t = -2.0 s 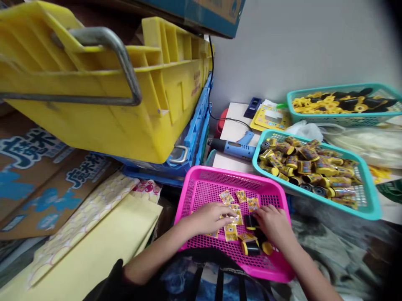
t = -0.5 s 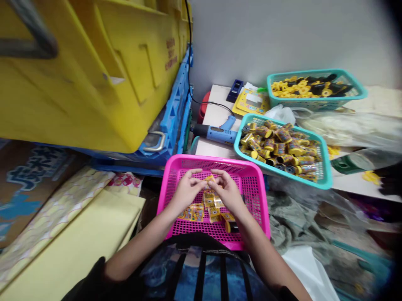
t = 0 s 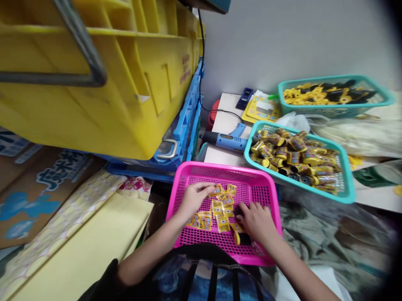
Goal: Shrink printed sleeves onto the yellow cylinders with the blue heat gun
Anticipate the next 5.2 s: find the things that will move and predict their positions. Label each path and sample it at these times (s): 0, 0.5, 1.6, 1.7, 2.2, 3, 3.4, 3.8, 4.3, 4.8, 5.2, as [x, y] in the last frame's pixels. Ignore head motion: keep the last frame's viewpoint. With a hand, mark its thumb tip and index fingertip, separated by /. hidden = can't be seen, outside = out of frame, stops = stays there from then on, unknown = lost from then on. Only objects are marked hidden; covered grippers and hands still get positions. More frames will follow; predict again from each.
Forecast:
black cylinder with yellow cap: [239, 212] [243, 197] [229, 204] [227, 204] [227, 204] [285, 158] hidden hidden hidden hidden hidden
black cylinder with yellow cap: hidden [238, 220] [238, 220] [238, 220] [238, 220] [238, 220] [238, 220] [234, 215] [240, 202] [256, 198] [254, 222]
yellow printed sleeve: [215, 190] [217, 197] [219, 201] [219, 202] [221, 201] [282, 157] hidden hidden hidden hidden hidden
left hand: [214, 189]/[215, 185] [216, 193]/[218, 190] [229, 209]/[227, 198] [231, 211]/[228, 199] [231, 211]/[231, 200] [230, 200]/[235, 186] [228, 203]/[234, 200] [226, 210]/[231, 209] [237, 227]/[236, 225] [227, 218]/[228, 220] [229, 200]/[220, 200]
right hand: [241, 217]/[240, 210] [244, 200]/[239, 192] [235, 202]/[226, 192] [238, 201]/[220, 193] [233, 203]/[225, 194] [273, 164]/[280, 154] [250, 226]/[256, 224] [237, 222]/[234, 210] [235, 207]/[235, 196] [260, 199]/[254, 192] [248, 205]/[239, 207]

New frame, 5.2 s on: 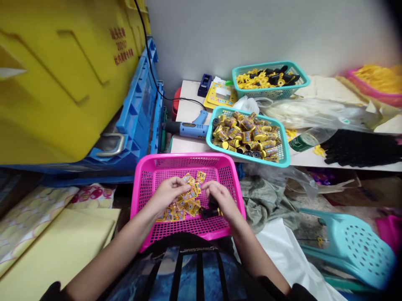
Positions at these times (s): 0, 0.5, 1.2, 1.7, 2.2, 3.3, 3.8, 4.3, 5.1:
black cylinder with yellow cap: [212, 201] [200, 193] [209, 187] [206, 186] [196, 181] [193, 176] [187, 179] [183, 185] [185, 193]
yellow printed sleeve: [190, 185] [188, 182] [191, 180] [190, 184] [183, 181] [182, 177] [176, 182] [179, 187] [182, 194]
left hand: [191, 186]/[184, 188] [182, 181]/[181, 180] [186, 185]/[189, 183] [187, 189]/[185, 195] [182, 184]/[180, 180] [173, 174]/[176, 174] [184, 186]/[184, 175] [190, 191]/[187, 181] [191, 201]/[192, 189]
right hand: [207, 186]/[202, 190] [198, 176]/[197, 186] [211, 184]/[208, 176] [194, 187]/[193, 181] [184, 180]/[188, 185] [198, 175]/[195, 172] [190, 185]/[192, 176] [191, 181]/[183, 178] [192, 193]/[186, 183]

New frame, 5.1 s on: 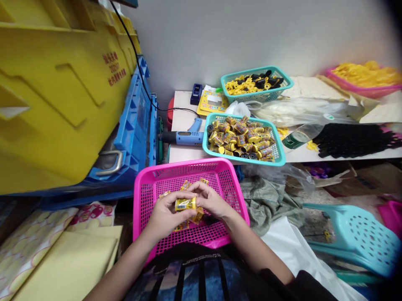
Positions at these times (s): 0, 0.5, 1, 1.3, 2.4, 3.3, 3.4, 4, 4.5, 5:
black cylinder with yellow cap: [187, 203] [189, 204] [185, 198] [207, 170] hidden hidden hidden hidden hidden hidden
black cylinder with yellow cap: hidden hidden hidden hidden hidden [214, 194] [213, 190] [207, 199] [202, 194] [201, 192]
yellow printed sleeve: [184, 204] [186, 204] [181, 196] [205, 170] hidden hidden hidden hidden hidden hidden
yellow printed sleeve: hidden hidden hidden hidden hidden hidden hidden [191, 202] [184, 196] [188, 191]
left hand: [194, 210]/[193, 198] [196, 211]/[196, 199] [178, 196]/[177, 183] [183, 186]/[180, 168] [199, 213]/[205, 213] [188, 206]/[187, 207] [185, 216]/[188, 212] [182, 204]/[183, 210] [180, 194]/[185, 194] [188, 193]/[183, 179]
right hand: [193, 203]/[187, 192] [194, 203]/[193, 192] [195, 212]/[191, 187] [210, 174]/[212, 160] [218, 213]/[220, 205] [206, 191]/[206, 194] [205, 188]/[205, 189] [205, 185]/[194, 195] [190, 195]/[195, 199] [188, 192]/[195, 198]

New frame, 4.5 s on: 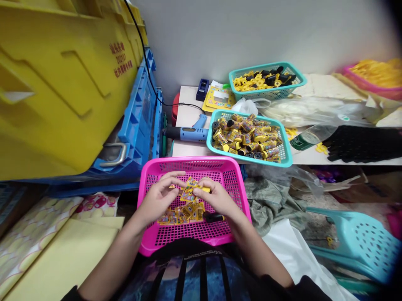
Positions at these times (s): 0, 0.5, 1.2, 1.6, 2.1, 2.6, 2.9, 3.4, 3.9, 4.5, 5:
black cylinder with yellow cap: [205, 191] [203, 189] [204, 186] [204, 181] [195, 192] [189, 197] [188, 200] [191, 204] [191, 195] hidden hidden
yellow printed sleeve: [186, 191] [190, 187] [190, 184] [186, 190] [186, 194] [184, 197] [183, 201] [187, 204] [186, 194] hidden hidden
left hand: [182, 189]/[187, 190] [190, 189]/[186, 175] [188, 186]/[188, 183] [187, 188]/[188, 185] [191, 195]/[192, 185] [196, 203]/[196, 189] [194, 201]/[197, 191] [199, 216]/[198, 199] [192, 197]/[190, 187] [195, 196]/[198, 188] [203, 210]/[209, 213]
right hand: [192, 192]/[197, 196] [191, 188]/[196, 194] [196, 184]/[195, 189] [207, 184]/[205, 173] [195, 202]/[197, 188] [196, 195]/[187, 188] [196, 198]/[191, 190] [201, 205]/[189, 193] [193, 213]/[193, 185] [299, 128]/[300, 123] [219, 221]/[220, 209]

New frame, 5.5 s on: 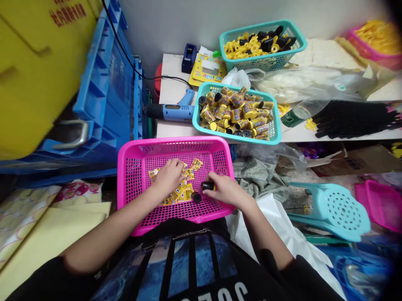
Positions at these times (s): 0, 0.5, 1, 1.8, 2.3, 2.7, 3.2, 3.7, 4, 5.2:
black cylinder with yellow cap: [208, 186] [205, 169] [199, 178] [189, 171] [185, 162] [183, 165] [176, 172] [174, 177] [171, 179] [171, 154]
yellow printed sleeve: hidden hidden [181, 162] [175, 166] [168, 164] [172, 165] [170, 173] [168, 177] [169, 179] [167, 156]
left hand: [183, 175]/[184, 170] [178, 168]/[181, 162] [179, 162]/[174, 162] [170, 164]/[171, 162] [164, 160]/[165, 159] [171, 165]/[171, 158] [180, 180]/[178, 166] [178, 182]/[179, 171] [181, 187]/[181, 174] [166, 153]/[171, 147]
right hand: [204, 192]/[206, 183] [205, 168]/[200, 163] [192, 166]/[190, 168] [183, 158]/[184, 167] [188, 167]/[190, 157] [184, 171]/[186, 159] [185, 166]/[171, 160] [186, 172]/[168, 162] [180, 178]/[171, 166] [183, 142]/[177, 145]

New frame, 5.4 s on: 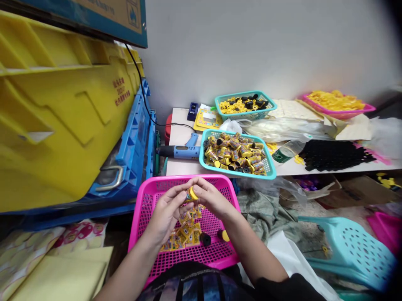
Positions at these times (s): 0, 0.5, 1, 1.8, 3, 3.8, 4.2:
black cylinder with yellow cap: [191, 194] [186, 197] [190, 196] [219, 124] hidden hidden hidden
black cylinder with yellow cap: [224, 236] [224, 236] [224, 236] [224, 236] [224, 205] [221, 214] [210, 207]
yellow printed sleeve: [188, 196] [184, 197] [188, 196] [218, 124] hidden hidden hidden
left hand: [190, 195]/[189, 185] [196, 200]/[190, 188] [185, 200]/[187, 186] [179, 192]/[182, 183] [198, 210]/[197, 215] [194, 204]/[191, 204] [191, 205]/[186, 205]
right hand: [193, 189]/[188, 187] [191, 192]/[190, 192] [192, 202]/[190, 186] [218, 125]/[223, 124] [222, 208]/[219, 201] [211, 203]/[208, 206] [197, 203]/[195, 194]

